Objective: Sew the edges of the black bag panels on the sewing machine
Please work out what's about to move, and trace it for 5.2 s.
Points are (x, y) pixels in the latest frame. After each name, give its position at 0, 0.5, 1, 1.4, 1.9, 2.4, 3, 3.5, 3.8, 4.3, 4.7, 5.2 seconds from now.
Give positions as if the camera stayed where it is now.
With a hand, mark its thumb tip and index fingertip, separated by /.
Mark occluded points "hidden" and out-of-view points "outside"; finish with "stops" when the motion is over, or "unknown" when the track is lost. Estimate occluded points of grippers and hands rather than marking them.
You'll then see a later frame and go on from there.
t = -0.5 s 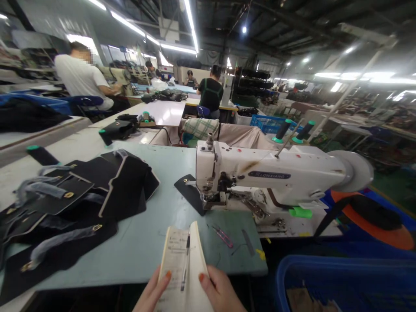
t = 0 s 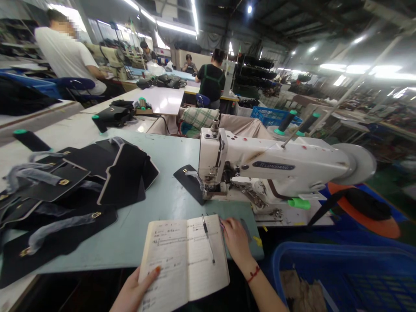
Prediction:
paper notebook: (186, 260) (202, 250) (209, 248) (207, 244) (208, 245) (209, 244) (208, 249) (211, 250) (212, 249) (215, 249) (215, 244) (216, 243)
pen with black grip: (209, 239) (209, 239) (209, 239) (224, 220) (219, 208) (216, 258) (216, 259) (214, 261) (209, 268) (212, 260) (212, 243) (210, 239)
left hand: (161, 266)/(162, 261) (183, 251)/(182, 247) (186, 250)/(182, 241) (195, 257)/(208, 239) (203, 261)/(208, 239) (204, 264)/(209, 259) (164, 260)/(162, 269) (182, 268)/(175, 282) (185, 268)/(185, 269) (185, 233)/(184, 234) (185, 232)/(184, 232) (183, 238)/(184, 229)
right hand: (229, 229)/(222, 221) (232, 236)/(229, 228) (240, 241)/(238, 231) (227, 232)/(221, 219) (224, 218)/(216, 210) (210, 264)/(203, 257) (210, 254)/(204, 245) (208, 267)/(202, 257) (204, 271)/(198, 261) (206, 260)/(204, 241) (197, 231)/(198, 232) (194, 232)/(195, 237)

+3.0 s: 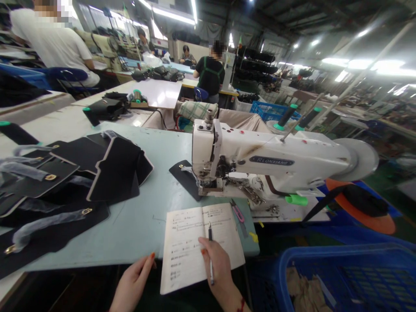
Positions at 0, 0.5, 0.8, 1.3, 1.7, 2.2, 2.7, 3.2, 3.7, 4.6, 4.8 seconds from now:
paper notebook: (203, 245) (206, 246) (207, 245) (209, 245) (210, 240) stops
pen with black grip: (211, 256) (209, 257) (204, 263) (206, 257) (207, 239) (204, 234) (197, 236) stops
left hand: (158, 256)/(156, 265) (177, 264)/(169, 278) (179, 264)/(180, 264) (180, 229)/(178, 230) (179, 228)/(179, 228) (178, 234)/(179, 225) (178, 233)/(179, 228) stops
right hand: (205, 250)/(199, 241) (203, 263)/(197, 253) (199, 267)/(193, 257) (200, 257)/(199, 237) (192, 227)/(193, 228) (189, 229)/(190, 233) (187, 231)/(188, 238) stops

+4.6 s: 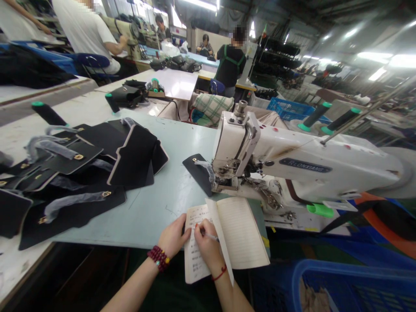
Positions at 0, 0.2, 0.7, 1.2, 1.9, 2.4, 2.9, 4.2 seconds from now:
paper notebook: (221, 239) (221, 239) (222, 238) (223, 237) (224, 236) (225, 226) (225, 225) (206, 233)
pen with black grip: (208, 234) (210, 234) (215, 235) (239, 266) (227, 274) (229, 256) (247, 261) (239, 254)
left hand: (189, 228)/(190, 222) (189, 228)/(190, 223) (189, 227)/(190, 222) (190, 225)/(190, 218) (196, 233)/(197, 226) (201, 228)/(201, 222) (199, 227)/(199, 222) (175, 233)/(174, 225)
right hand: (198, 226)/(200, 234) (199, 226)/(200, 234) (201, 224)/(202, 231) (231, 250)/(225, 242) (222, 267)/(219, 255) (226, 253)/(221, 240) (241, 250)/(239, 234) (231, 242)/(227, 234)

